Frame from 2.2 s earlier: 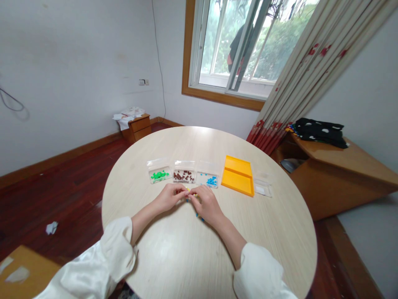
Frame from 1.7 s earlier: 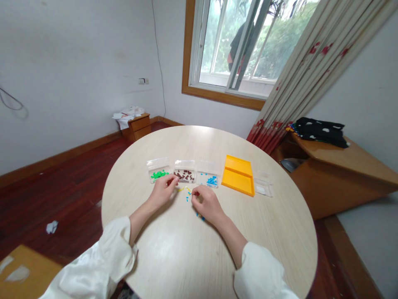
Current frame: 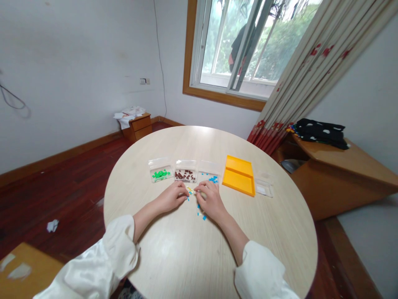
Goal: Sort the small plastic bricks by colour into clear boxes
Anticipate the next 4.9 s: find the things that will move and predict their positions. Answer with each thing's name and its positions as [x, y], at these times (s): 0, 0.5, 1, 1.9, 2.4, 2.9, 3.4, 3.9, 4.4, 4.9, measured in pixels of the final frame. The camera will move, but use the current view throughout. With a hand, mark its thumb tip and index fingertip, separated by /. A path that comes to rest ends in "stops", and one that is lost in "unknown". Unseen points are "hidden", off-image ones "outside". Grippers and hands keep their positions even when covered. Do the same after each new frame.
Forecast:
tiny blue brick: [188, 199] [188, 199] [192, 195] [209, 181] hidden hidden hidden hidden hidden hidden
small blue brick: [191, 194] [191, 194] [191, 194] [191, 194] [191, 194] [191, 194] [191, 194] [192, 194] [193, 194] [203, 185]
left hand: [186, 197]/[190, 199] [185, 193]/[185, 195] [183, 191]/[185, 193] [184, 189]/[185, 192] [183, 190]/[186, 191] [183, 187]/[186, 189] [182, 181]/[179, 190] [185, 185]/[177, 195] [185, 186]/[183, 193] [185, 186]/[184, 191]
right hand: [198, 192]/[194, 192] [190, 201]/[187, 201] [193, 195]/[192, 197] [209, 181]/[208, 182] [213, 181]/[211, 173] [207, 185]/[201, 180] [194, 195]/[188, 194] [194, 194]/[191, 195] [195, 193]/[192, 195] [204, 187]/[201, 188]

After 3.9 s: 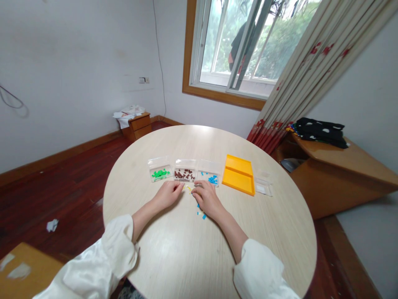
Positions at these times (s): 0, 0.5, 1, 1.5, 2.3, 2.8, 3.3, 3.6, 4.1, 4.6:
small blue brick: [192, 193] [193, 193] [203, 184] hidden hidden hidden hidden hidden hidden hidden
small blue brick: hidden hidden [193, 190] [194, 191] [194, 191] [195, 192] [207, 180] hidden hidden hidden
left hand: [184, 184]/[177, 194] [185, 185]/[183, 192] [184, 185]/[184, 190] [184, 186]/[183, 190] [183, 188]/[183, 192] [183, 187]/[184, 191] [183, 188]/[184, 191] [185, 190]/[187, 192] [190, 193]/[189, 193] [192, 193]/[194, 194]
right hand: [194, 193]/[190, 194] [195, 192]/[191, 194] [203, 186]/[201, 187] [195, 192]/[193, 192] [195, 192]/[193, 191] [196, 192]/[195, 194] [208, 180]/[205, 181] [213, 178]/[209, 176] [188, 194]/[184, 191] [196, 189]/[194, 190]

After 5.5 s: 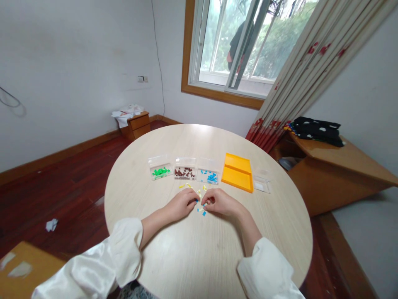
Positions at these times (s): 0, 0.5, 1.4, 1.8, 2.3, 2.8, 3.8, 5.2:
blue rectangular brick: [198, 201] [197, 195] [195, 190] [197, 187] [212, 175] hidden hidden hidden
blue square brick: [205, 213] [205, 213] [205, 213] [205, 213] [205, 213] [203, 213] [196, 189] hidden
tiny blue brick: [198, 210] [198, 210] [198, 210] [198, 210] [198, 210] [197, 211] [193, 190] hidden
left hand: [194, 202]/[200, 204] [195, 197]/[200, 198] [197, 190]/[188, 186] [197, 190]/[191, 190] [197, 211]/[200, 210] [196, 212]/[201, 211] [198, 191]/[192, 189] [179, 179]/[181, 169]
right hand: [206, 208]/[201, 207] [202, 194]/[201, 194] [194, 193]/[187, 192] [198, 187]/[196, 186] [211, 176]/[208, 174] [205, 217]/[203, 214] [192, 191]/[195, 191] [209, 184]/[208, 176]

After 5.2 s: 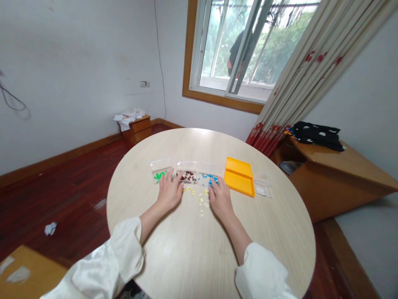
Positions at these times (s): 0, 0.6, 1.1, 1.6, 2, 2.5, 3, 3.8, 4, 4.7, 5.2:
clear box of green bricks: [161, 172] [158, 171] [154, 168] [147, 171] stops
clear box of brown bricks: [187, 174] [183, 172] [178, 168] [178, 168] [178, 168] [175, 167] [170, 167] stops
clear box of blue bricks: [210, 176] [206, 174] [202, 169] [194, 170] stops
open orange plastic case: [239, 177] [239, 177] [239, 177] [238, 175] [230, 173] [222, 172] [218, 171] stops
small clear plastic box: [263, 188] [263, 188] [263, 188] [263, 186] [254, 183] [245, 181] [241, 179] stops
left hand: [181, 183]/[182, 172] [185, 185]/[183, 174] [179, 179]/[177, 169] [181, 182]/[183, 170] [181, 181]/[184, 180] [180, 182]/[182, 174] [176, 180]/[177, 175] [181, 187]/[182, 186] [183, 191]/[183, 187] [181, 188]/[182, 190] [190, 188]/[188, 187]
right hand: [211, 188]/[209, 180] [199, 190]/[206, 179] [197, 183]/[203, 172] [243, 194]/[250, 186] [235, 191]/[235, 185] [231, 192]/[226, 183] [227, 190]/[224, 182] [214, 188]/[212, 189] [214, 188]/[211, 188] [229, 180]/[227, 183] [217, 183]/[213, 178]

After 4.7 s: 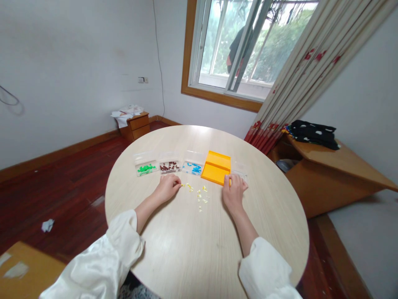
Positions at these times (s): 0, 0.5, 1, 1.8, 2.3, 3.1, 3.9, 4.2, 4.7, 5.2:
left hand: [180, 185]/[180, 187] [189, 184]/[187, 184] [192, 184]/[189, 183] [183, 185]/[184, 186] [182, 183]/[185, 182] [183, 182]/[184, 184] [183, 182]/[184, 184] [183, 182]/[184, 184] [185, 181]/[182, 187] [186, 180]/[177, 188]
right hand: [228, 176]/[225, 179] [216, 180]/[212, 174] [200, 183]/[198, 185] [194, 187]/[190, 184] [193, 189]/[192, 192] [189, 192]/[189, 189] [191, 190]/[190, 193] [191, 190]/[190, 193] [205, 181]/[203, 183] [227, 174]/[223, 174]

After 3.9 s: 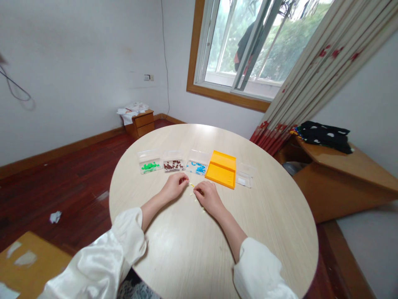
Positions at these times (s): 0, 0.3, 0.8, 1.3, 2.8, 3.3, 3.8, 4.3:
left hand: [187, 182]/[188, 184] [187, 181]/[188, 184] [189, 181]/[186, 186] [190, 179]/[181, 188] [196, 187]/[190, 196] [192, 181]/[187, 189] [193, 187]/[194, 187] [191, 186]/[193, 188]
right hand: [195, 190]/[194, 193] [195, 190]/[193, 192] [210, 181]/[208, 183] [232, 176]/[228, 174] [195, 190]/[193, 190] [213, 179]/[212, 182] [233, 176]/[231, 174] [215, 189]/[209, 191]

